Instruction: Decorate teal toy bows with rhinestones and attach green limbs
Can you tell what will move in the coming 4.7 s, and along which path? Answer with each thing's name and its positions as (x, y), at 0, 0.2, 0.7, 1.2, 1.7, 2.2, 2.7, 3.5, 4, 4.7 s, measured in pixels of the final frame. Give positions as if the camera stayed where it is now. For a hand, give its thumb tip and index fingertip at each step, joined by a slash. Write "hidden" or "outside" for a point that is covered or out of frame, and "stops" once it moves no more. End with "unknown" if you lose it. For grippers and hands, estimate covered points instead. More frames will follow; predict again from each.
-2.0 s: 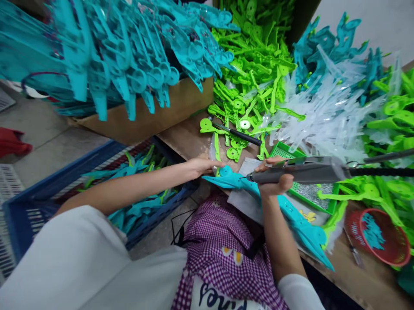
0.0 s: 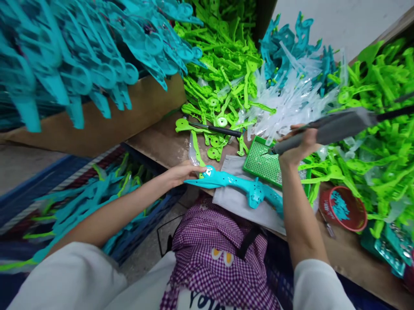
gray electric screwdriver: (323, 132) (296, 151) (248, 143) (245, 143) (240, 147) (307, 137) (306, 131) (335, 158) (238, 163) (217, 163)
teal toy bow with green limbs: (256, 192) (249, 191) (248, 188) (247, 188) (250, 187) (254, 191) stops
left hand: (209, 170)/(208, 169) (210, 171)/(208, 169) (209, 172)/(210, 166) (209, 172)/(209, 165) (209, 172)/(209, 166) (194, 187)/(194, 184) (195, 181)/(194, 182) (197, 180)/(191, 183) stops
right hand: (313, 130)/(293, 130) (283, 155)/(257, 147) (221, 149)/(214, 149) (218, 151)/(213, 148) (218, 154)/(215, 151) (294, 137)/(284, 139) (295, 126)/(284, 131) (332, 155)/(298, 146) (213, 177)/(200, 166) (187, 176)/(192, 175)

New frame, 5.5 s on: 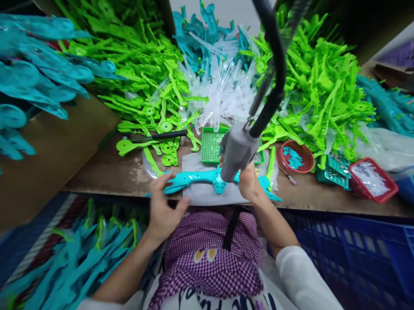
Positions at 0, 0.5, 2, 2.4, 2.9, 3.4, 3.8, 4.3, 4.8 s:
gray electric screwdriver: (237, 151) (223, 107) stops
teal toy bow with green limbs: (218, 180) (221, 180) (284, 213) (279, 211) (267, 199) (238, 184) (224, 183) (210, 181) (202, 185)
left hand: (189, 194)/(171, 174) (271, 182)/(263, 177) (271, 184)/(257, 187) (266, 179)/(247, 186) (279, 187)/(262, 191) (278, 188)/(266, 188) (269, 189)/(259, 189) (254, 182)/(250, 183) (247, 185)/(244, 186)
right hand: (236, 178)/(219, 160) (271, 166)/(282, 156) (388, 187)/(316, 153) (391, 185)/(315, 152) (342, 187)/(304, 159) (284, 198)/(267, 207) (263, 205)/(255, 205) (285, 185)/(280, 181) (297, 155)/(292, 152)

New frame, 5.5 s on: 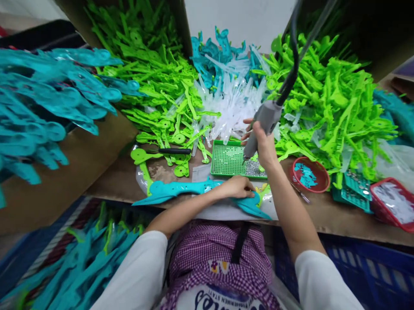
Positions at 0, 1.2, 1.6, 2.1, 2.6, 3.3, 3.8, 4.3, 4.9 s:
gray electric screwdriver: (262, 127) (262, 122) (314, 182) (293, 180) (298, 164) (250, 143) (252, 147) (257, 145) (327, 222)
right hand: (251, 124)/(243, 122) (272, 117)/(250, 121) (339, 197)/(278, 180) (302, 199)/(264, 180) (318, 181)/(274, 170) (247, 154)/(237, 152) (247, 156)/(239, 152) (252, 152)/(241, 145) (317, 240)/(283, 208)

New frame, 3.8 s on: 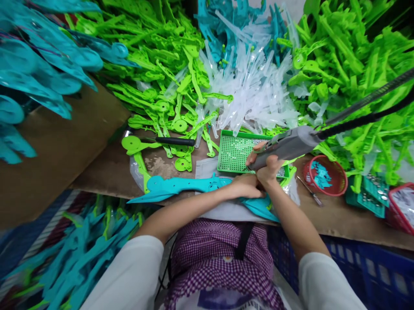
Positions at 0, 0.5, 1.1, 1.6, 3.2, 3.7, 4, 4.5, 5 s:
gray electric screwdriver: (285, 148) (293, 147) outside (375, 267) (263, 136) (263, 137) (259, 138) (260, 138) (274, 93)
teal toy bow with green limbs: (210, 185) (210, 185) (210, 183) (210, 183) (231, 194) (231, 194) (231, 194) (231, 194) (215, 190)
left hand: (265, 196)/(261, 190) (265, 196)/(264, 191) (270, 197)/(271, 194) (269, 195)/(268, 191) (259, 169)/(259, 151) (258, 172)/(258, 153) (255, 176)/(255, 156) (255, 177)/(254, 157) (192, 176)/(190, 161)
right hand: (271, 158)/(256, 149) (280, 154)/(260, 141) (373, 284)/(315, 227) (328, 259)/(296, 224) (402, 199)/(407, 199) unknown

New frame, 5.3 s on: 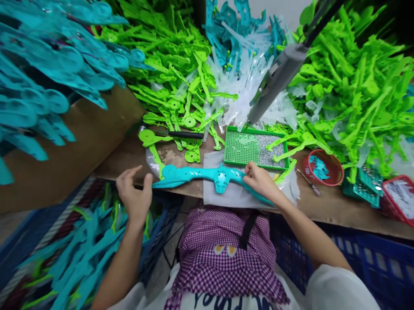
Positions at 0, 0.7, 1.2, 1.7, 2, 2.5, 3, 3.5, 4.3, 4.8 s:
teal toy bow with green limbs: (221, 177) (221, 179) (219, 179) (231, 193) (230, 196) (227, 207) (207, 222) (207, 232) (227, 199) (235, 190)
left hand: (151, 175)/(144, 166) (156, 175)/(156, 169) (153, 186)/(154, 183) (154, 212)/(158, 216) (165, 203)/(168, 214) (149, 206)/(154, 177) (133, 205)/(178, 167) (127, 165)/(180, 141) (145, 194)/(162, 177) (155, 191)/(164, 188)
right hand: (246, 177)/(247, 173) (247, 178)/(247, 174) (247, 178)/(245, 174) (186, 202)/(179, 215) (189, 204)/(183, 210) (203, 217)/(197, 227) (231, 202)/(214, 202) (264, 179)/(222, 202) (198, 194)/(190, 214) (195, 200)/(192, 211)

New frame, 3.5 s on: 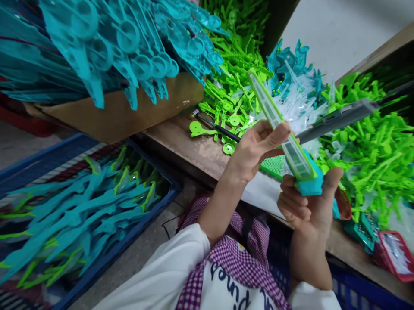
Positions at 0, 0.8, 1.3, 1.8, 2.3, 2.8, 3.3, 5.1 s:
teal toy bow with green limbs: (312, 179) (278, 183) (272, 183) (261, 183) (260, 190) (255, 183) (265, 182) hidden
left hand: (289, 118)/(292, 122) (220, 154)/(224, 149) (212, 159)/(211, 161) (195, 147)/(199, 151) (202, 144)/(201, 146) (211, 141)/(197, 132) (317, 218)/(307, 211) unknown
right hand: (337, 168)/(287, 178) (243, 175)/(230, 189) (234, 180)/(224, 190) (308, 202)/(305, 201) (317, 192)/(315, 194) (359, 203)/(344, 199) (362, 198)/(346, 198) (236, 145)/(230, 144)

